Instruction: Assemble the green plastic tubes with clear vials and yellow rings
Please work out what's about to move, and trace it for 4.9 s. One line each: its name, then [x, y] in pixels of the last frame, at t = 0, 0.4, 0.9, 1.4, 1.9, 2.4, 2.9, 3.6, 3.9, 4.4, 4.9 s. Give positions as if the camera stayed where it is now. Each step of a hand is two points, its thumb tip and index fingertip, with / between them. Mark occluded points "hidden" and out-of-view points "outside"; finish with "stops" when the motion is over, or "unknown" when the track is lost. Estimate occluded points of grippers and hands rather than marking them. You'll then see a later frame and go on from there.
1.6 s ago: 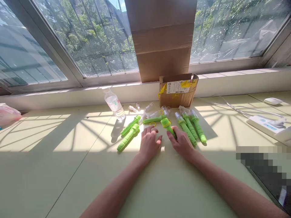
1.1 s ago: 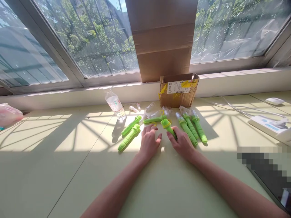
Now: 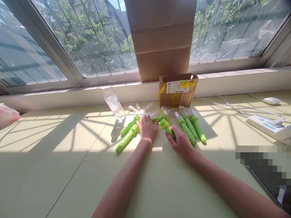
small clear vial: hidden hidden hidden [141, 113] [147, 116] [155, 122] [157, 120] [160, 116] [159, 116] [160, 117] [155, 125]
clear plastic cap: hidden hidden hidden hidden hidden hidden hidden hidden hidden [147, 115] [149, 121]
left hand: [156, 121]/[151, 116] [155, 121]/[150, 118] [153, 121]/[148, 121] [147, 122]/[148, 117] [146, 118]/[147, 117] [156, 119]/[155, 120] [150, 118]/[152, 118] [157, 120]/[156, 116] [158, 121]/[156, 117] [143, 115]/[145, 116] [146, 116]/[148, 123]
right hand: [167, 134]/[168, 134] [168, 134]/[169, 135] [168, 134]/[169, 134] [168, 134]/[169, 135] [171, 133]/[171, 128] [170, 133]/[170, 127] [171, 132]/[170, 127] [172, 131]/[171, 127] [171, 131]/[171, 127] [172, 131]/[172, 127] [169, 134]/[168, 128]

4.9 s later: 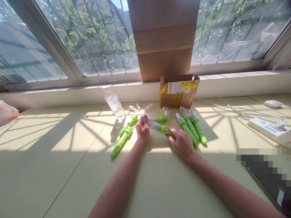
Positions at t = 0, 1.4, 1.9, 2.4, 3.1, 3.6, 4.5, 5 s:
clear plastic cap: [149, 122] [153, 123] [153, 123] [153, 123] [154, 123] [154, 124] [155, 122] [155, 120]
left hand: [146, 116]/[148, 124] [156, 121]/[153, 118] [157, 122]/[155, 119] [157, 122]/[155, 119] [156, 122]/[155, 118] [155, 122]/[155, 119] [156, 120]/[159, 121] [156, 121]/[159, 120]
right hand: [169, 135]/[168, 129] [170, 134]/[170, 131] [169, 134]/[171, 135] [170, 133]/[172, 138] [169, 136]/[170, 134] [168, 137]/[169, 138] [171, 134]/[170, 130] [170, 134]/[170, 130]

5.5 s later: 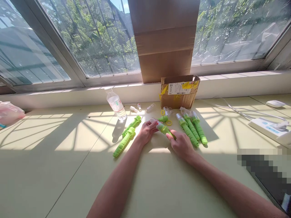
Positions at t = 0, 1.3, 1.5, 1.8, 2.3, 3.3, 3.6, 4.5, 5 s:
right hand: [168, 135]/[168, 136] [170, 135]/[168, 129] [169, 134]/[167, 132] [169, 134]/[168, 129] [168, 134]/[166, 132] [168, 132]/[164, 129] stops

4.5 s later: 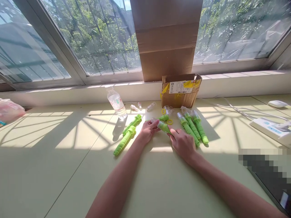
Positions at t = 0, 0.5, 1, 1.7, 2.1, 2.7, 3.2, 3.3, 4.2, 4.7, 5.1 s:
green plastic tube: [169, 131] [170, 130] [169, 132] [168, 134] [169, 131] [178, 125] [181, 120] [181, 120] [179, 125] stops
green plastic tube: [162, 119] [162, 119] [162, 119] [162, 119] [162, 119] [158, 119] [152, 119] stops
clear plastic cap: [156, 122] [156, 120] [155, 122] [156, 121] [158, 116] [170, 110] [175, 109] [175, 109] [173, 114] stops
left hand: [159, 120]/[162, 122] [158, 120]/[160, 119] [158, 119]/[161, 123] [158, 118]/[160, 120] [156, 120]/[155, 118] [157, 125]/[156, 119] [158, 124]/[152, 120] [158, 125]/[153, 119] [158, 125]/[155, 121] [158, 124]/[155, 124] [159, 125]/[156, 125]
right hand: [171, 134]/[169, 127] [170, 132]/[167, 127] [168, 135]/[166, 128] [168, 133]/[163, 134] [171, 136]/[168, 127] [178, 130]/[177, 119] [179, 122]/[178, 120] [179, 122]/[178, 119] [179, 129]/[178, 125] [175, 127]/[175, 122] [179, 119]/[179, 116]

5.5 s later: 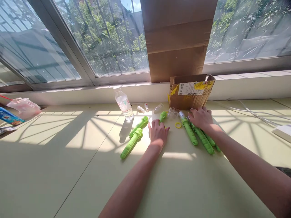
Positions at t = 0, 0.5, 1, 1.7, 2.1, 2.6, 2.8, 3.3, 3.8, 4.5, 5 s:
green tube with clear vial: [216, 145] [216, 145] [210, 144] [211, 137] [214, 137] [214, 137] [214, 137] [214, 133] stops
yellow plastic ring: [165, 129] [165, 129] [165, 129] [165, 129] [165, 129] [165, 129] [165, 129] [165, 129] hidden hidden [161, 120]
yellow plastic ring: [179, 125] [179, 125] [179, 125] [179, 125] [179, 125] [179, 125] [179, 125] [179, 125] [167, 114] stops
left hand: [168, 127]/[164, 128] [169, 127]/[164, 127] [169, 127]/[164, 127] [169, 127]/[164, 127] [169, 127]/[164, 127] [169, 127]/[164, 127] [169, 127]/[164, 127] [169, 127]/[165, 127] [166, 126]/[161, 127] [161, 124]/[162, 125] [162, 122]/[160, 119]
right hand: [190, 113]/[191, 113] [188, 111]/[191, 114] [185, 110]/[189, 113] [189, 111]/[193, 114] [192, 110]/[194, 114] [194, 110]/[196, 116] [196, 110]/[197, 114] [196, 109]/[195, 113] [170, 117]/[167, 116] [163, 122]/[160, 120] [167, 122]/[164, 119]

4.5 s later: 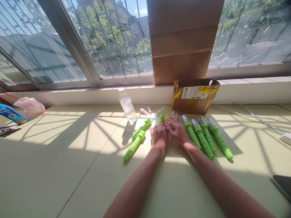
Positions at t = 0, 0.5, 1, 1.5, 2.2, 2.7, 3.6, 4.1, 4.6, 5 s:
green plastic tube: [161, 122] [161, 121] [161, 121] [162, 120] [164, 124] [165, 126] [165, 126] [166, 126] [169, 126] [170, 126]
yellow plastic ring: hidden [164, 124] [169, 124] [174, 124] [174, 124] [177, 123] [174, 122] [174, 123] [176, 122] [178, 121]
left hand: [164, 127]/[164, 128] [165, 125]/[163, 123] [169, 127]/[169, 122] [168, 130]/[168, 122] [162, 130]/[160, 125] [160, 131]/[164, 129] [161, 131]/[163, 129] [160, 131]/[163, 129] [163, 131]/[164, 129] [168, 129]/[169, 126]
right hand: [166, 125]/[163, 123] [170, 125]/[167, 122] [170, 125]/[167, 124] [172, 122]/[173, 126] [173, 124]/[171, 124] [175, 122]/[174, 124] [172, 124]/[173, 120] [171, 125]/[170, 118] [168, 125]/[171, 118] [171, 123]/[174, 117]

